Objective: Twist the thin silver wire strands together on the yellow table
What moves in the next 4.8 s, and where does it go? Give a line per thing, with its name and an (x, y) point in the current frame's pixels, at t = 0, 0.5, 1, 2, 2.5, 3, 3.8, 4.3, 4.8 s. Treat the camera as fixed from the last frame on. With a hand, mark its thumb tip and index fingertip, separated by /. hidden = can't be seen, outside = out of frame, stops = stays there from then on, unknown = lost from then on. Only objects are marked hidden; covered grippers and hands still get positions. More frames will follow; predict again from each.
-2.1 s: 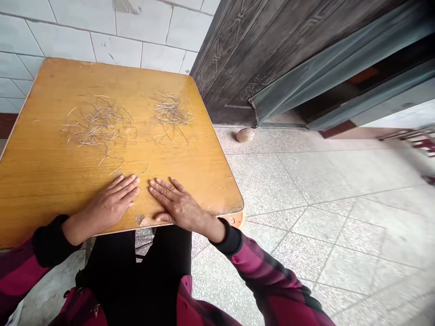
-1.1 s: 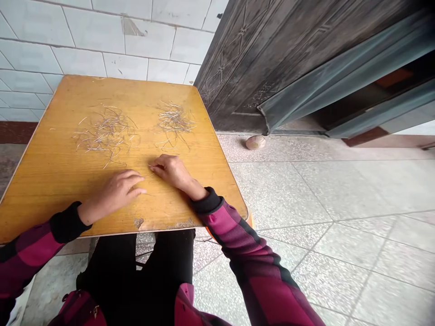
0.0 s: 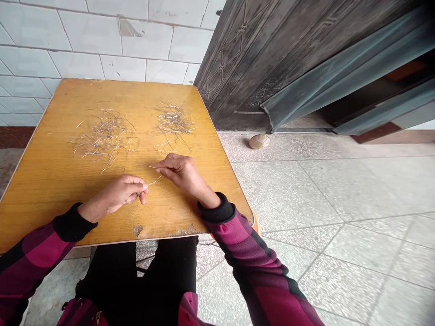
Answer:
thin silver wire strand: (154, 182) (150, 184) (147, 183) (145, 183) (141, 185) (161, 147) hidden hidden hidden
thin silver wire strand: hidden hidden hidden hidden hidden hidden (119, 169) (137, 174) (145, 185)
left hand: (148, 187)/(145, 196) (143, 185)/(148, 190) (143, 184)/(148, 184) (144, 187)/(142, 163) (100, 153)/(103, 151) (100, 154)/(105, 154) (115, 178)/(117, 183) (130, 182)/(131, 189) (139, 194)/(138, 202)
right hand: (156, 169)/(154, 170) (153, 172)/(151, 173) (151, 169)/(147, 171) (176, 154)/(175, 156) (163, 172)/(162, 172) (175, 143)/(173, 146) (151, 169)/(148, 171) (140, 167)/(137, 172) (143, 178)/(136, 174)

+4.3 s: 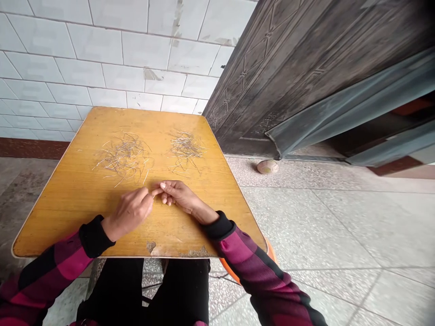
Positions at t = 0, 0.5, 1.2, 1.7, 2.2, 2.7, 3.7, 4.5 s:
thin silver wire strand: (156, 191) (163, 202) (171, 206) (174, 216) (193, 221) (197, 211) (163, 197) (161, 203)
left hand: (149, 198)/(149, 204) (156, 210)/(154, 218) (160, 210)/(160, 209) (150, 194)/(156, 196) (149, 195)/(154, 197) (143, 189)/(147, 193) (154, 195)/(157, 197) (157, 199)/(157, 203)
right hand: (160, 185)/(155, 189) (162, 195)/(155, 191) (167, 182)/(162, 189) (161, 188)/(157, 199) (163, 201)/(158, 208) (168, 198)/(164, 205) (165, 203)/(163, 206) (166, 209)/(162, 211)

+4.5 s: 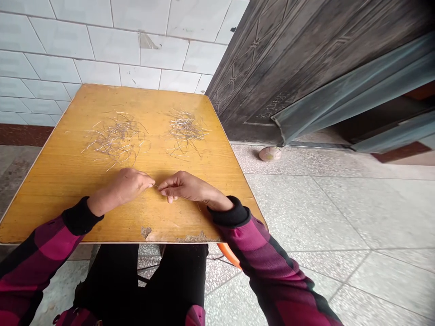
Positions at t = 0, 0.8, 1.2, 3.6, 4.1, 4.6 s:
thin silver wire strand: (156, 187) (155, 176) (155, 176) (148, 192) (135, 191) (135, 200)
left hand: (152, 182)/(152, 188) (148, 171)/(149, 176) (147, 171)/(149, 177) unknown
right hand: (162, 193)/(158, 196) (163, 186)/(160, 176) (164, 185)/(160, 176) (156, 205)/(150, 202) (140, 206)/(136, 201) (135, 207)/(134, 205)

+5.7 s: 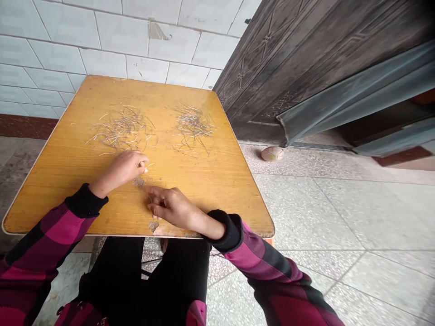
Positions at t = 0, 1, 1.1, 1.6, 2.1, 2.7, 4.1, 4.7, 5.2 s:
thin silver wire strand: (146, 184) (143, 192) (143, 193) (151, 200) (153, 202) (164, 200) (156, 199) (151, 190) (147, 188)
right hand: (151, 207)/(140, 193) (153, 207)/(145, 193) (151, 197)/(151, 190) (156, 176)/(163, 171) (163, 176)/(159, 176) (166, 172)/(164, 176) (169, 169)/(165, 172) (167, 169)/(165, 172) (164, 168)/(161, 170)

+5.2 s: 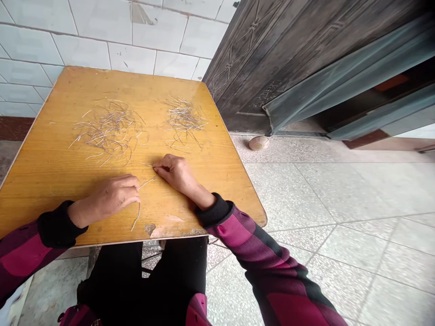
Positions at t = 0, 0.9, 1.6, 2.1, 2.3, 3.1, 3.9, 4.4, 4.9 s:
thin silver wire strand: (140, 190) (141, 190) (143, 191) (142, 193) (142, 191) (145, 185) (139, 179) (148, 165) (156, 167)
left hand: (141, 198)/(136, 201) (138, 199)/(137, 204) (129, 206)/(143, 203) (130, 205)/(143, 202) (130, 205)/(142, 202) (127, 204)/(143, 202) (136, 186)/(138, 180) (146, 175)/(144, 170) (151, 175)/(148, 179)
right hand: (157, 167)/(153, 170) (135, 244)/(126, 235) (144, 235)/(143, 227) (139, 235)/(142, 237) (149, 232)/(150, 231) (165, 195)/(161, 199) (167, 192)/(168, 196) (165, 186)/(163, 187) (159, 183)/(160, 187)

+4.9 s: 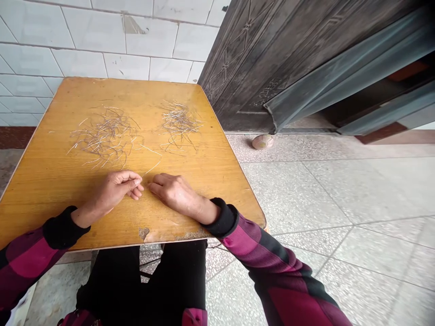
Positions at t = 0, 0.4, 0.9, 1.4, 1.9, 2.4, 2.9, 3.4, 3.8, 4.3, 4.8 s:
thin silver wire strand: (149, 171) (149, 174) (146, 182) (146, 185) (145, 184) (144, 183) (145, 180) (149, 181) (148, 183) stops
left hand: (143, 180)/(141, 183) (143, 182)/(142, 187) (147, 185)/(143, 193) (146, 186)/(143, 196) (145, 185)/(143, 197) (144, 186)/(143, 196) (142, 185)/(139, 197) (143, 191)/(136, 201) (138, 185)/(139, 193) (138, 182)/(140, 188) (140, 183)/(140, 189)
right hand: (153, 187)/(154, 190) (154, 175)/(150, 172) (153, 175)/(146, 179) (153, 175)/(147, 178) (151, 175)/(146, 179) (150, 173)/(146, 178) (152, 170)/(150, 174) (157, 168)/(153, 168) (154, 173)/(146, 170) (147, 196)/(145, 194) (149, 200)/(148, 202)

